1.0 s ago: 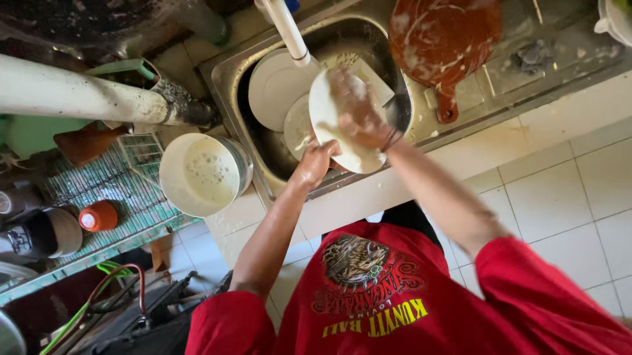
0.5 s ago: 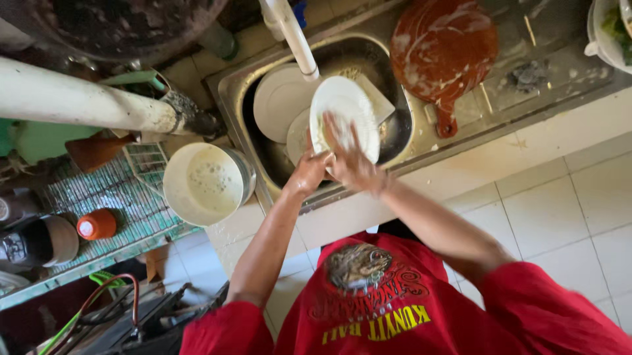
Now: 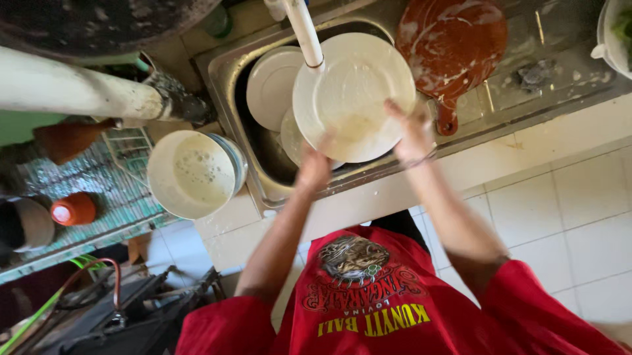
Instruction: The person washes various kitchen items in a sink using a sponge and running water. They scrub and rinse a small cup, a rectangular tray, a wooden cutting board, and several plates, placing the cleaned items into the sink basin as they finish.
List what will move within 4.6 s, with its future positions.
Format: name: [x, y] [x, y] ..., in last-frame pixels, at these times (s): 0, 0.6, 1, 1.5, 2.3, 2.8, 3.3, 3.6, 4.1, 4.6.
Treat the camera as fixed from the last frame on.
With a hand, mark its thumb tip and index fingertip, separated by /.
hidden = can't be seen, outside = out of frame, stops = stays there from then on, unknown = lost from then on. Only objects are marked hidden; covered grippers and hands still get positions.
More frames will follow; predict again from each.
round white plate: [354, 97] [369, 94] [346, 125] [299, 152] [265, 104] [265, 104] [265, 104] [265, 104] [265, 104] hidden
white plate with banana leaf, brown sauce and lettuce: hidden hidden hidden hidden outside outside outside outside [567, 6] [431, 186]
yellow and green sponge: hidden hidden hidden hidden outside outside outside outside outside [582, 129]
left hand: [327, 151]/[324, 127] [321, 117]/[309, 104] [309, 144]/[297, 142] [295, 173]/[277, 173] outside/[614, 27] outside outside outside [459, 46]/[441, 39] [384, 206]/[380, 189]
right hand: [389, 104]/[402, 98] [376, 126]/[402, 107] [363, 127]/[380, 115] [337, 141]/[344, 127] outside outside outside outside [628, 86]/outside [447, 174]/[474, 107]

